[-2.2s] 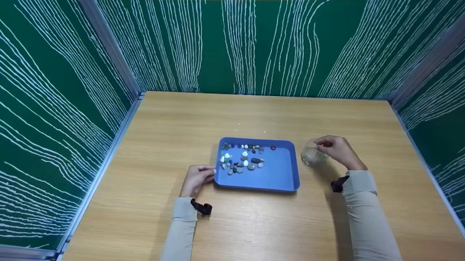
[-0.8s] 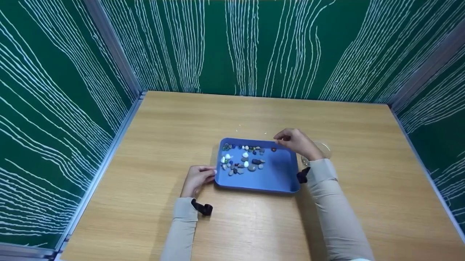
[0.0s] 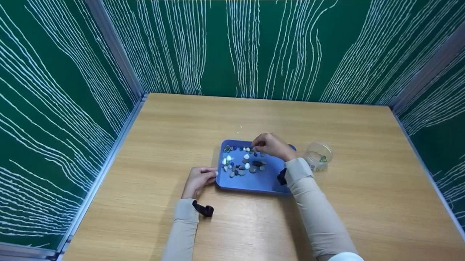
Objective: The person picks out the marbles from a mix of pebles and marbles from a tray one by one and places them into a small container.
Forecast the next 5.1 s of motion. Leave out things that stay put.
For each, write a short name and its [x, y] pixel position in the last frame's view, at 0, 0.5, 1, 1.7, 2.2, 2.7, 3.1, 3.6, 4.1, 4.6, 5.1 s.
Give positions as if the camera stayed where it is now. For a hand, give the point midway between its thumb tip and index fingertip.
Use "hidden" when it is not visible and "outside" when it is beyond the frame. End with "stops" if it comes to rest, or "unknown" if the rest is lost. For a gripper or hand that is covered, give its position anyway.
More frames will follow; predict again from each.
blue glass marble: [232, 163] [232, 163] [232, 163] [232, 164] [233, 163] [234, 162] [237, 159] [243, 154] [249, 151] [258, 149] [272, 147]
right hand: [262, 146] [252, 152] [243, 158] [241, 162] [241, 163] [243, 161] [246, 158] [253, 153] [258, 150] [269, 147] [280, 145]

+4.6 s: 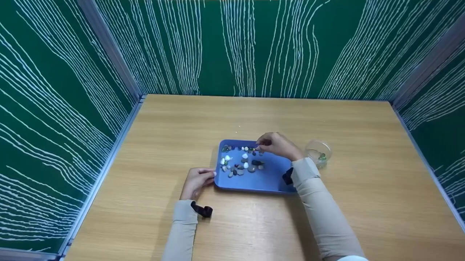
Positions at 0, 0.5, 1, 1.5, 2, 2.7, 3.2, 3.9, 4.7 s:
blue glass marble: [256, 148] [270, 145] [283, 144] [294, 144] [307, 143] [314, 146] [316, 147] hidden hidden
right hand: [267, 146] [279, 143] [292, 142] [303, 141] [315, 142] [322, 145] [325, 145] [326, 145] [318, 141]

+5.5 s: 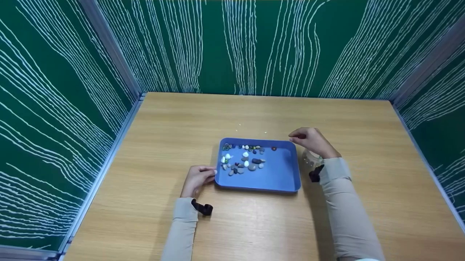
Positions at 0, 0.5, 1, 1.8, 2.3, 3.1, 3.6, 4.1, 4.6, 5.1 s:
right hand: [300, 137] [288, 137] [277, 138] [260, 140] [251, 142] [249, 146] [248, 149] [247, 153] [247, 152] [250, 148]

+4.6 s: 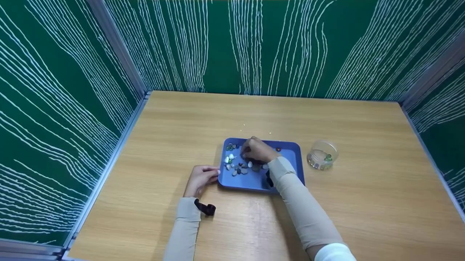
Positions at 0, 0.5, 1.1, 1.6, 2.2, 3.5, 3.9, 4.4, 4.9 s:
bluish translucent marble: [243, 152] [246, 148] [254, 146] [266, 146] [285, 146] [322, 150] [324, 151] hidden hidden
right hand: [251, 153] [254, 149] [263, 147] [276, 145] [295, 146] [332, 149] stops

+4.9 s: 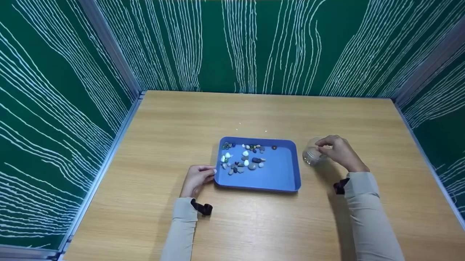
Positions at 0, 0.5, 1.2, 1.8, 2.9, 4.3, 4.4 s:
right hand: [327, 146] [319, 141] [305, 136] [290, 134] [258, 140] [251, 146] [252, 146]

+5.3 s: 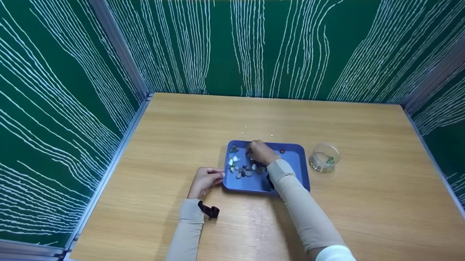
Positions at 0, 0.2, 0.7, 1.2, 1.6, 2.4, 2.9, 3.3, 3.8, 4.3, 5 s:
dark blue glass marble: [247, 153] [247, 153] [247, 154] [248, 153] [250, 150] [260, 147] [272, 145] [283, 144] [299, 143] [314, 144] [325, 147]
right hand: [256, 152] [256, 153] [256, 154] [257, 151] [259, 148] [269, 145] [279, 144] [292, 142] [308, 142] [323, 144] [334, 147]

